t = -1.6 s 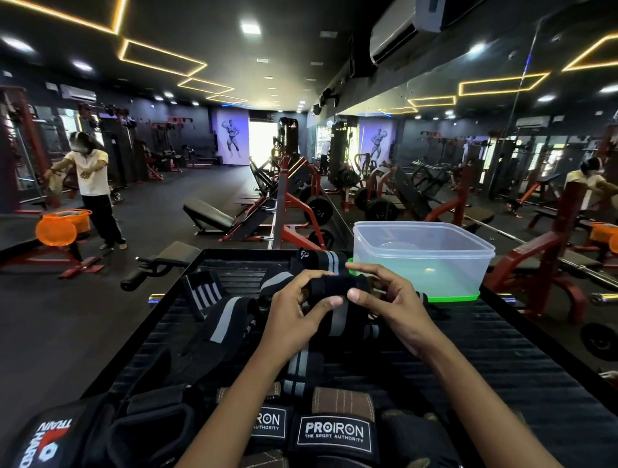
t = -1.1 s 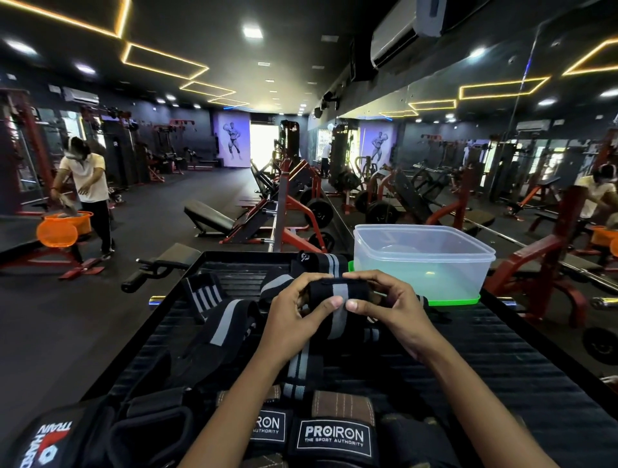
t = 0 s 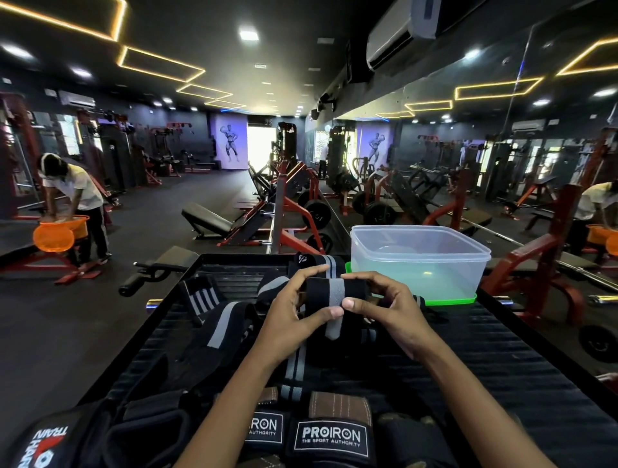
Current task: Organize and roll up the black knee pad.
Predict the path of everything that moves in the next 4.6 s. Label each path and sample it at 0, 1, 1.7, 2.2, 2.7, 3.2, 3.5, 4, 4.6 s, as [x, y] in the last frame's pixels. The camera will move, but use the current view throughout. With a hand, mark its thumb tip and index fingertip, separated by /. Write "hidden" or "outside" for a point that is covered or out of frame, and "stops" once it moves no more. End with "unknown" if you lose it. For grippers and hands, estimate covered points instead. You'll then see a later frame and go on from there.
black knee wrap with grey stripe: [336, 297] [330, 295] [329, 299] [342, 321] [336, 303] [349, 297] [359, 301] [479, 310] [487, 312]
left hand: [340, 309]/[330, 276] [337, 306]/[325, 279] [331, 297]/[324, 292] [332, 299]/[352, 329] [343, 295]/[350, 303] [345, 300]/[351, 294] [350, 327]/[340, 299] [392, 339]/[375, 301] [392, 354]/[384, 321]
right hand: [345, 305]/[344, 278] [343, 314]/[342, 272] [336, 321]/[340, 285] [344, 297]/[337, 284] [344, 297]/[350, 279] [347, 296]/[338, 285] [348, 295]/[349, 290] [459, 307]/[484, 316] [496, 296]/[510, 303]

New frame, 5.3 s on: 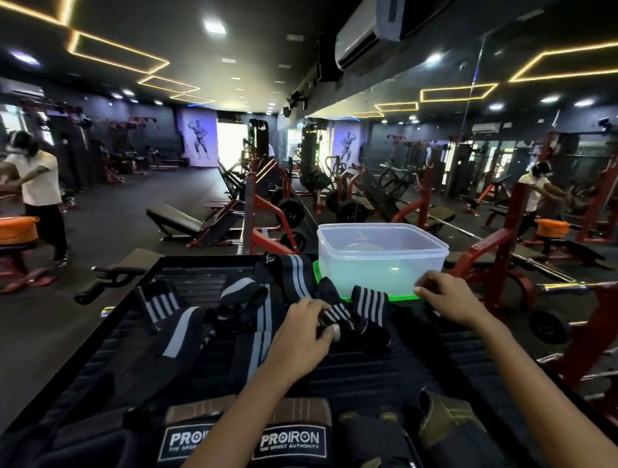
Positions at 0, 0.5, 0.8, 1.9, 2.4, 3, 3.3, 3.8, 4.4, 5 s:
black knee wrap with grey stripe: [172, 342] [166, 352] [153, 357] [313, 291] [296, 323] [295, 321] [293, 310] [297, 359] [302, 365] [299, 328]
left hand: [335, 318]/[330, 300] [220, 316]/[199, 298] [217, 338]/[187, 307] [265, 319]/[281, 264] [253, 302]/[267, 263] [260, 293]/[273, 275] [257, 280]/[272, 261] [282, 295]/[286, 293] [278, 303]/[278, 276] [286, 307]/[297, 295]
right hand: [410, 292]/[412, 291] [279, 331]/[283, 329] [288, 326]/[290, 325] [341, 252]/[349, 240] [306, 329]/[312, 300] [311, 351]/[320, 317] [316, 343]/[325, 322] [309, 306]/[323, 299] [310, 302]/[313, 311] [314, 299]/[312, 298]

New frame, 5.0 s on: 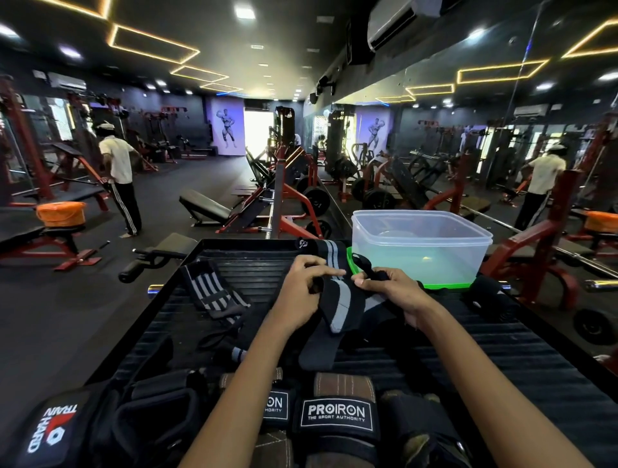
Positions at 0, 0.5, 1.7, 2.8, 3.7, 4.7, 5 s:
left hand: [328, 289]/[339, 278] [317, 282]/[308, 264] [323, 277]/[341, 269] [335, 285]/[337, 271] [328, 283]/[326, 281] [334, 280]/[336, 270] [330, 276]/[331, 271]
right hand: [355, 282]/[353, 281] [351, 289]/[346, 285] [341, 288]/[348, 287] [342, 283]/[341, 273] [340, 286]/[343, 277] [342, 280]/[340, 279] [340, 281]/[340, 274]

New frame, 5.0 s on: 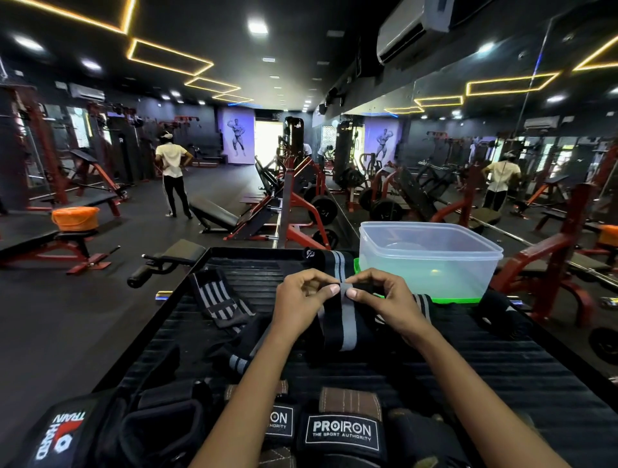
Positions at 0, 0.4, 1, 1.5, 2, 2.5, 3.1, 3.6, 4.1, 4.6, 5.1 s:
black knee wrap with grey stripe: [348, 315] [348, 312] [349, 311] [347, 308] [344, 305] [347, 307] [347, 298] [348, 315] [354, 305] [350, 300] [348, 300]
left hand: [337, 288]/[338, 283] [341, 293]/[343, 280] [342, 291]/[343, 280] [339, 284]/[340, 278] [341, 291]/[338, 279] [349, 289]/[340, 283] [324, 311]/[321, 296] [327, 292]/[342, 281] [351, 294]/[348, 285] [345, 298]/[341, 276] [343, 285]/[338, 283]

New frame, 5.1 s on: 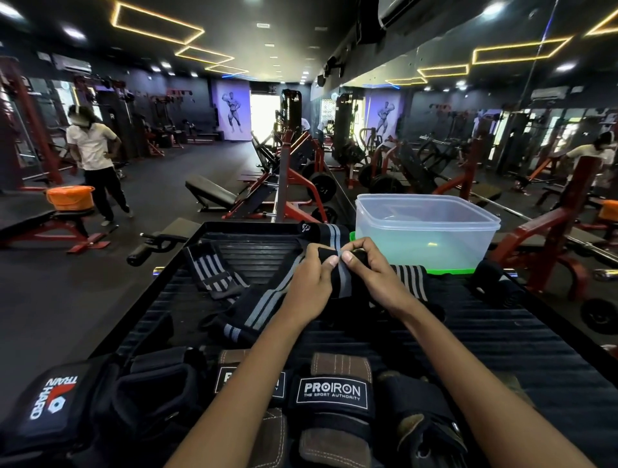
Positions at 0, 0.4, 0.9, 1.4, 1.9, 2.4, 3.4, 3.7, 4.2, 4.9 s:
black knee wrap with grey stripe: [341, 270] [343, 270] [339, 265] [342, 266] [343, 263] [341, 263] [343, 255] [340, 258] stops
left hand: [336, 256]/[331, 253] [340, 260]/[334, 256] [341, 267]/[336, 246] [337, 258]/[332, 255] [335, 260]/[328, 250] [339, 261]/[329, 263] [339, 261]/[335, 247] [339, 252]/[333, 252] [346, 252]/[338, 257] [339, 252]/[335, 249]
right hand: [343, 256]/[341, 257] [344, 263]/[352, 247] [343, 263]/[345, 251] [346, 268]/[344, 249] [349, 253]/[349, 250] [344, 255]/[348, 260] [346, 254]/[349, 253] [347, 259]/[346, 243] [345, 260]/[342, 252] [345, 263]/[345, 248]

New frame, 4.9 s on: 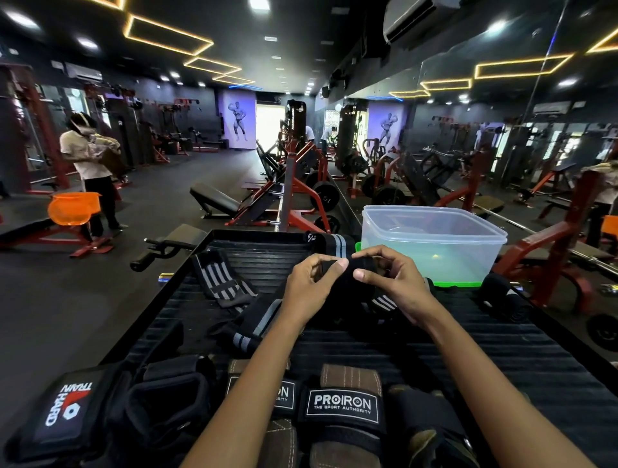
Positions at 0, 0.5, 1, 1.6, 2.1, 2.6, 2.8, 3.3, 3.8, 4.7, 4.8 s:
left hand: [348, 263]/[344, 260] [345, 265]/[338, 261] [349, 272]/[340, 256] [341, 267]/[330, 254] [348, 260]/[340, 258] [350, 274]/[343, 257] [350, 272]/[341, 259] [355, 278]/[340, 262] [349, 274]/[335, 266] [356, 273]/[342, 250] [352, 274]/[340, 251]
right hand: [355, 274]/[354, 259] [356, 277]/[352, 254] [360, 266]/[355, 256] [349, 270]/[339, 256] [347, 285]/[346, 260] [355, 277]/[352, 255] [353, 286]/[351, 258] [355, 277]/[351, 252] [355, 286]/[349, 252] [355, 264]/[354, 260] [358, 260]/[353, 256]

